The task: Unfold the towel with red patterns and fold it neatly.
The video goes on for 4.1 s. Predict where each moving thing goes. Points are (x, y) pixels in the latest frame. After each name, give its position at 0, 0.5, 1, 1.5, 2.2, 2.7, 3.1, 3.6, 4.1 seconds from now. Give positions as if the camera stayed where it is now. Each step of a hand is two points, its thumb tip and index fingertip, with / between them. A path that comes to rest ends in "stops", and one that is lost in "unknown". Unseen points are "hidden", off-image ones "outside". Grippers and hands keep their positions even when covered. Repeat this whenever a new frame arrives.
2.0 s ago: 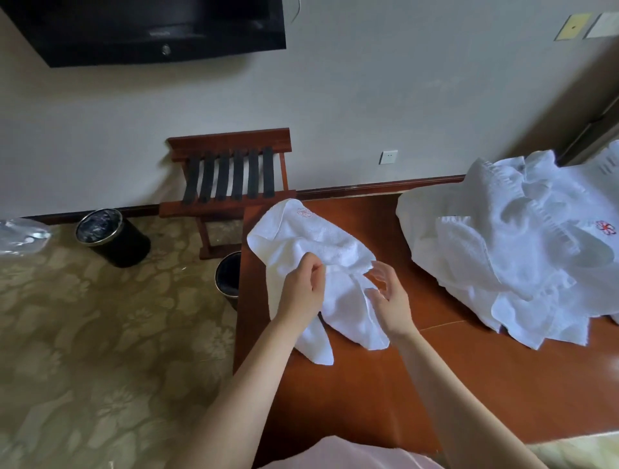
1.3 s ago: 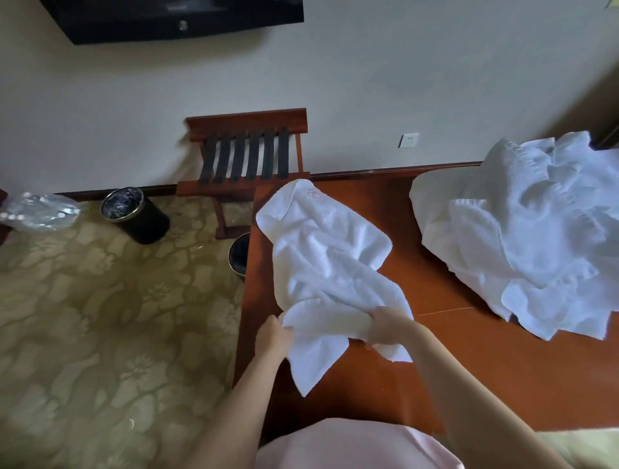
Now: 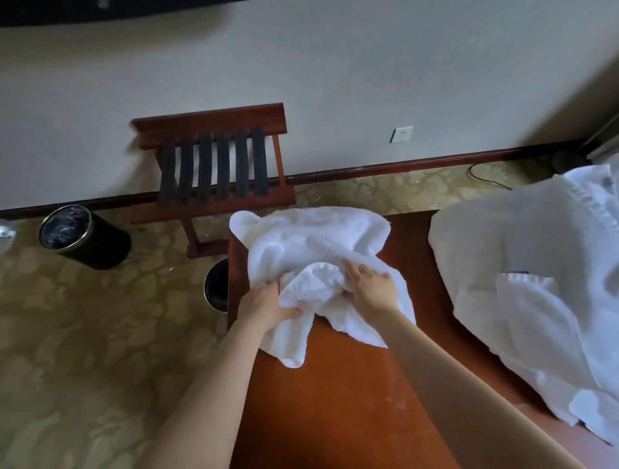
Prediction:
white towel with red flower emblem: (317, 266) (314, 227) (334, 284) (343, 347) (344, 409) (344, 451) outside (338, 458) (340, 380)
left hand: (304, 308)/(291, 279) (241, 228)/(248, 209) (272, 321)/(269, 322) (282, 447)/(294, 435) outside outside outside outside (203, 371)/(214, 369)
right hand: (354, 281)/(345, 253) (375, 225)/(363, 215) (405, 322)/(389, 314) (454, 449)/(430, 430) outside outside outside outside/(452, 449) (443, 332)/(431, 324)

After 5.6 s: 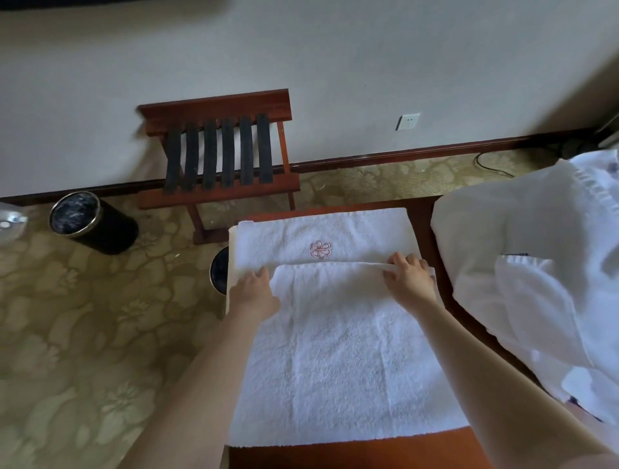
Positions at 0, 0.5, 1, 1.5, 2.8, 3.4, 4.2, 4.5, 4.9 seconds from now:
white towel with red flower emblem: (337, 329) (345, 367) (339, 363) (334, 331) (331, 310) stops
left hand: (273, 295)/(263, 277) (261, 313)/(261, 314) (231, 283)/(223, 294) (239, 255)/(241, 263) (272, 239)/(274, 239) (276, 233)/(269, 233) (290, 264)/(284, 242) (290, 263)/(286, 245) (235, 242)/(231, 245)
right hand: (388, 270)/(391, 265) (407, 299)/(407, 301) (426, 277)/(423, 278) (392, 245)/(391, 243) (353, 222)/(356, 225) (349, 224)/(348, 217) (358, 247)/(367, 226) (335, 242)/(344, 222) (285, 244)/(280, 231)

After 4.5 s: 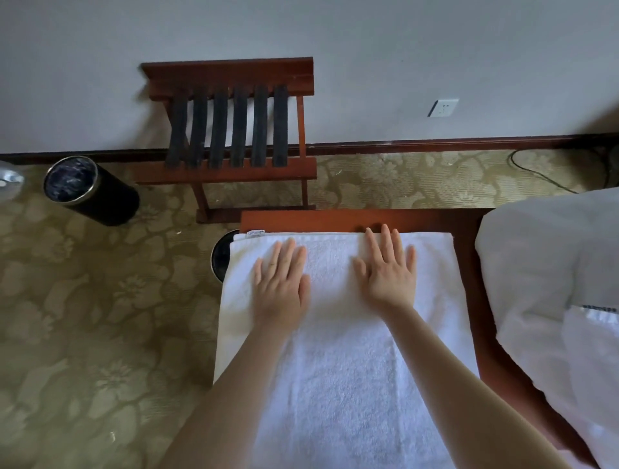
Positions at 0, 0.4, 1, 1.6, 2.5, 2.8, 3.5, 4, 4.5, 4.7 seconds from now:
white towel with red flower emblem: (343, 343) (342, 338) (335, 322) (338, 323) (346, 345) (348, 348) (348, 348) (351, 348) (351, 339) (350, 344)
left hand: (303, 275)/(300, 251) (240, 243)/(235, 245) (234, 240)/(231, 244) (237, 240)/(235, 242) (305, 326)/(296, 291) (304, 338)/(296, 306) (301, 377)/(293, 350) (292, 246)/(290, 227) (284, 245)/(286, 237) (276, 237)/(281, 238)
right hand: (359, 255)/(370, 231) (299, 253)/(295, 235) (255, 241)/(260, 235) (306, 228)/(319, 232) (395, 328)/(404, 297) (378, 345)/(389, 311) (403, 398)/(413, 368) (382, 252)/(386, 220) (385, 248)/(384, 236) (395, 242)/(397, 237)

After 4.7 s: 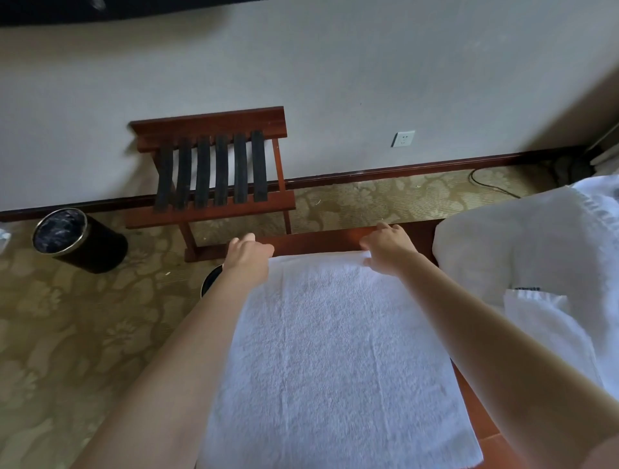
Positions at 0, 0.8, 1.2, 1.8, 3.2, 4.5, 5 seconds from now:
white towel with red flower emblem: (334, 353) (327, 343) (327, 347) (329, 345) (331, 345) (328, 342) (324, 344)
left hand: (258, 260)/(263, 261) (243, 336)/(247, 327) (255, 402)/(256, 397) (275, 430)/(269, 421) (294, 345)/(287, 321) (318, 358)/(302, 321) (269, 365)/(248, 335)
right hand: (363, 255)/(365, 250) (408, 325)/(407, 323) (401, 390)/(399, 389) (418, 409)/(406, 391) (335, 324)/(333, 295) (401, 326)/(413, 296) (415, 344)/(420, 301)

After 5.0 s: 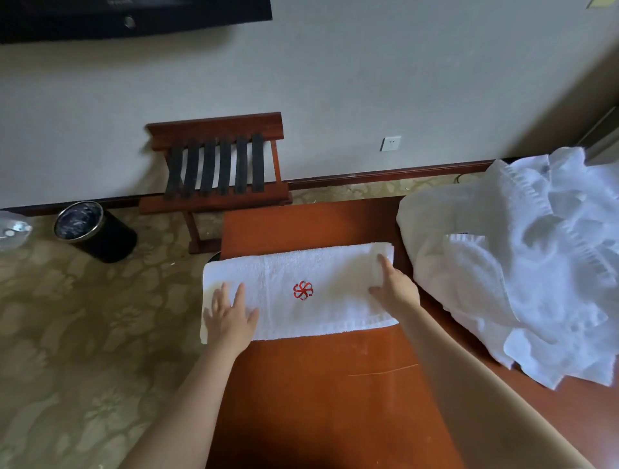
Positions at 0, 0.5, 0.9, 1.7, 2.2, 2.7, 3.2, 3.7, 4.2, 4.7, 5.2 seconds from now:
white towel with red flower emblem: (302, 291) (284, 293) (286, 294) (314, 268) (417, 270) outside outside outside outside outside outside
left hand: (254, 305)/(239, 281) (234, 295)/(198, 274) (238, 303)/(229, 277) (251, 249)/(240, 220) (361, 252)/(346, 214) (547, 294)/(524, 247) outside outside outside outside outside
right hand: (375, 288)/(380, 255) (330, 279)/(311, 247) (332, 279)/(315, 250) (377, 249)/(375, 218) (493, 252)/(494, 213) outside outside outside outside outside outside

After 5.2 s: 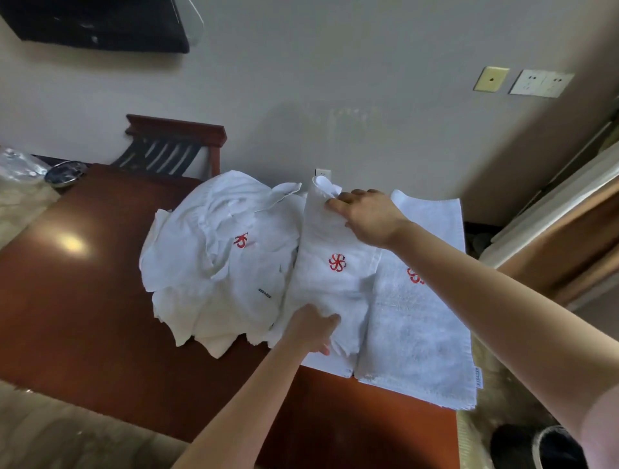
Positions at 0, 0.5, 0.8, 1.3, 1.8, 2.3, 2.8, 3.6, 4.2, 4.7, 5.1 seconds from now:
pile of crumpled white towels: (221, 256) (221, 256) (215, 252) (205, 251) (206, 246) stops
left hand: (334, 316)/(329, 323) (317, 231)/(314, 225) (307, 227)/(315, 210) (292, 226)/(293, 215) (333, 191)/(328, 198) (335, 197)/(324, 199) (332, 203)/(313, 199) (307, 312)/(284, 300) (290, 309)/(287, 322) (291, 319)/(271, 331) (299, 321)/(304, 304)
right hand: (352, 217)/(329, 199) (359, 204)/(348, 173) (364, 201)/(350, 172) (362, 203)/(353, 176) (363, 200)/(366, 171) (367, 207)/(363, 195) (354, 217)/(354, 205) (309, 331)/(321, 300) (352, 355)/(340, 339) (325, 366)/(331, 340) (334, 338)/(335, 312)

